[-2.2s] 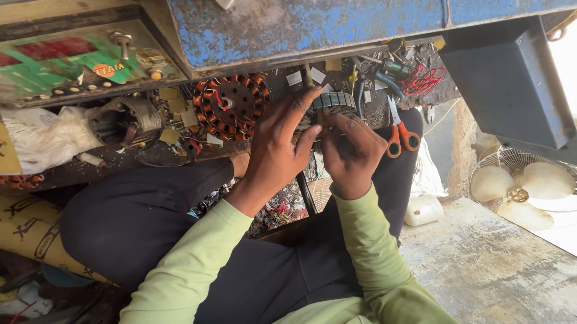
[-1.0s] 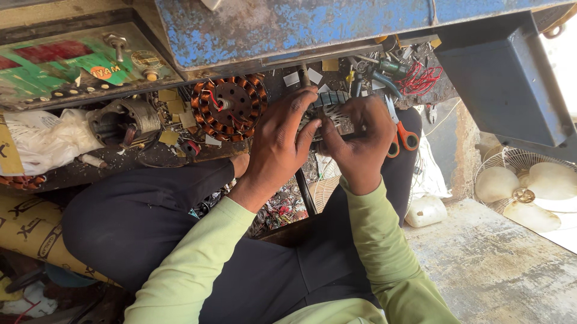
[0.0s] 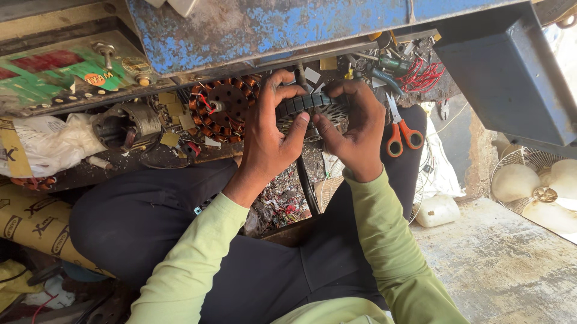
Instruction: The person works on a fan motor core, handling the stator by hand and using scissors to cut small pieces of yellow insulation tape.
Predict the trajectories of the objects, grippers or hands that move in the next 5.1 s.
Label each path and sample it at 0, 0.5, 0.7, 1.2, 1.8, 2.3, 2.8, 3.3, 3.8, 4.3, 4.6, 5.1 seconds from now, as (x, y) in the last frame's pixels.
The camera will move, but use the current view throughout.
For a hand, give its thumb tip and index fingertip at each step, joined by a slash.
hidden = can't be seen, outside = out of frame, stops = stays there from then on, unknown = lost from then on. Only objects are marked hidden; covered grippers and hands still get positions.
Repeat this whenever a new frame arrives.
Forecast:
gray slotted stator core: (314, 115) (314, 114) (314, 113) (316, 112) (315, 114) (313, 106) (314, 119) (310, 118) (312, 115) (310, 115) (313, 118) (314, 132)
left hand: (304, 114)/(288, 73) (309, 114)/(296, 73) (310, 112)/(298, 73) (306, 114)/(308, 80) (304, 116)/(300, 86) (300, 110)/(298, 80) (297, 111)/(289, 76) (297, 111)/(289, 72) (297, 107)/(293, 79) (300, 105)/(295, 86) (300, 114)/(290, 76) (282, 129)/(265, 95)
right hand: (318, 119)/(332, 93) (316, 115)/(333, 91) (315, 115)/(329, 91) (314, 115)/(325, 88) (315, 119)/(320, 93) (313, 112)/(316, 83) (326, 120)/(316, 99) (320, 125)/(314, 98) (319, 116)/(318, 92) (323, 106)/(318, 92) (324, 112)/(321, 91) (348, 118)/(344, 82)

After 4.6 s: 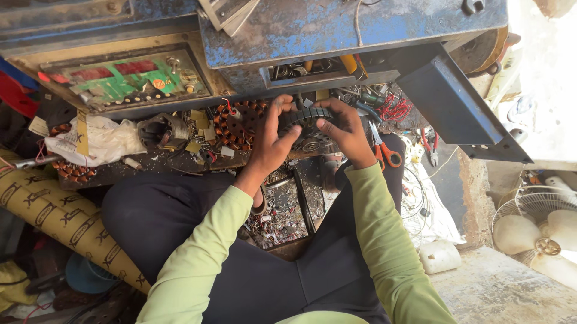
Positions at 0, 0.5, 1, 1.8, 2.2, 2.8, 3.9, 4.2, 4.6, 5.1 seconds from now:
orange-handled scissors: (381, 146) (381, 146) (384, 144) (395, 169) (325, 250) (324, 263) (328, 258) (386, 189) (375, 156) (382, 155)
small yellow insulation piece: hidden hidden hidden hidden (290, 234) (311, 246) (311, 248) (304, 237) (310, 229) (317, 220)
left hand: (298, 127)/(291, 97) (284, 130)/(272, 103) (196, 139)/(190, 129) (214, 159)/(214, 157) (287, 233)/(279, 219) (309, 248)/(307, 240) (311, 247)/(308, 243) (305, 239)/(302, 231) (295, 230)/(295, 224) (307, 232)/(315, 229)
right hand: (316, 124)/(314, 110) (335, 126)/(331, 102) (381, 150)/(388, 143) (386, 191)/(394, 170) (313, 284)/(318, 262) (315, 296)/(315, 267) (319, 284)/(324, 267) (379, 204)/(386, 192) (375, 166)/(388, 159) (321, 226)/(315, 211)

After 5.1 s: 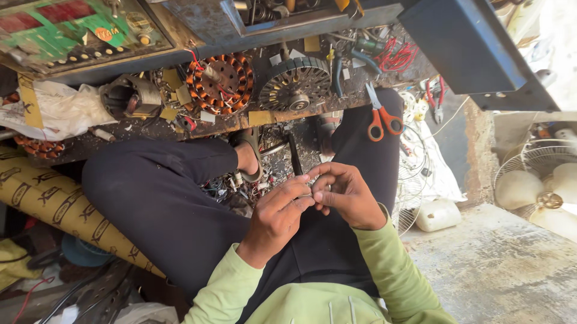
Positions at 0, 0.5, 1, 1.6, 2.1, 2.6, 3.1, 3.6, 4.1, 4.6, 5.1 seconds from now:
gray slotted stator core: (297, 86) (297, 86) (297, 86) (297, 86) (308, 88) (307, 81) (307, 76) stops
small yellow insulation piece: (311, 187) (309, 185) (302, 187) (312, 101) (306, 94) hidden hidden hidden hidden hidden hidden
left hand: (301, 200)/(309, 197) (303, 194)/(300, 197) (300, 190)/(296, 196) (295, 99)/(295, 90) (290, 82)/(294, 69) (289, 77)/(295, 64) (288, 73)/(295, 61) stops
right hand: (316, 193)/(309, 178) (312, 191)/(311, 186) (311, 191)/(308, 193) (308, 117)/(314, 107) (308, 95)/(316, 90) (304, 89)/(311, 87) (304, 83)/(312, 80) stops

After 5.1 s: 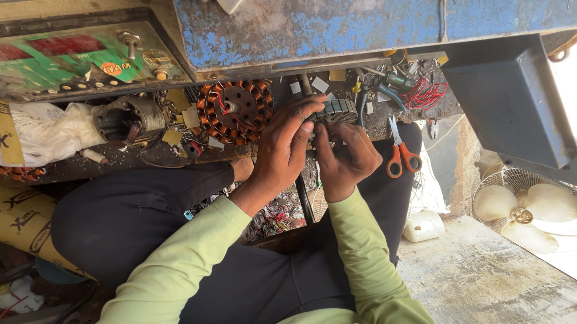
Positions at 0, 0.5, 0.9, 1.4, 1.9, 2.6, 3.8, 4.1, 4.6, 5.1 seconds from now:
gray slotted stator core: (327, 119) (323, 136) (341, 116) (347, 119) (347, 120) (339, 122) (333, 123) (336, 118) (321, 126) (325, 112)
left hand: (310, 120)/(320, 106) (317, 136)/(316, 106) (331, 122)/(332, 87) (331, 122)/(333, 93) (328, 117)/(333, 91) (323, 119)/(326, 95) (317, 117)/(313, 90) (318, 115)/(314, 87) (309, 118)/(301, 84) (311, 107)/(305, 73)
right hand: (322, 125)/(332, 125) (328, 140)/(328, 131) (336, 123)/(335, 115) (338, 124)/(340, 119) (340, 127)/(342, 117) (329, 125)/(331, 115) (325, 123)/(349, 103) (327, 122)/(346, 100) (324, 128)/(332, 96) (323, 114)/(335, 87)

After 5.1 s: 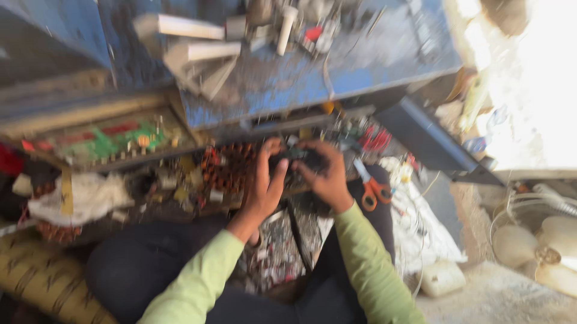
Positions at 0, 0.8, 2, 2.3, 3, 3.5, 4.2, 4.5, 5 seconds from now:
left hand: (285, 164)/(277, 142) (291, 166)/(276, 141) (289, 168)/(278, 142) (290, 170)/(281, 144) (290, 170)/(282, 145) (289, 167)/(282, 144) (293, 165)/(289, 141) (283, 165)/(276, 142) (278, 160)/(273, 141)

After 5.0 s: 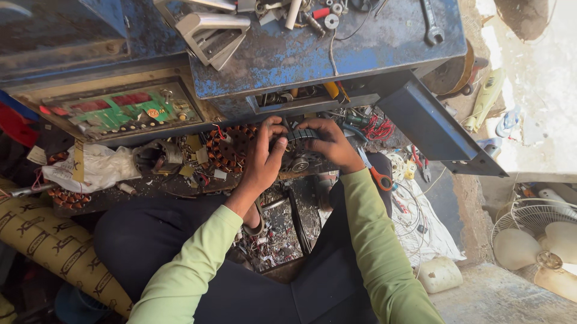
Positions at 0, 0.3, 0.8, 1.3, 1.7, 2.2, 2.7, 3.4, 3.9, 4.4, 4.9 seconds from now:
orange-handled scissors: (374, 173) (374, 173) (374, 173) (374, 173) (374, 173) (374, 173) (364, 166) (380, 173) (331, 259) (314, 263) (311, 259)
small yellow insulation piece: hidden hidden hidden hidden hidden hidden hidden hidden (289, 230) (298, 224) (299, 218)
left hand: (283, 139)/(280, 120) (283, 138)/(281, 122) (284, 138)/(282, 123) (285, 137)/(283, 121) (283, 138)/(281, 120) (191, 159)/(185, 151) (199, 147)/(197, 146) (169, 154)/(164, 152) (283, 226)/(272, 212) (302, 225)/(298, 222) (298, 219)/(292, 217)
right hand: (309, 147)/(298, 132) (304, 141)/(298, 130) (305, 139)/(300, 129) (303, 145)/(300, 130) (302, 149)/(299, 129) (318, 132)/(316, 119) (365, 157)/(370, 149) (376, 179)/(387, 165) (322, 262)/(326, 239) (305, 269)/(305, 246) (304, 267)/(301, 243)

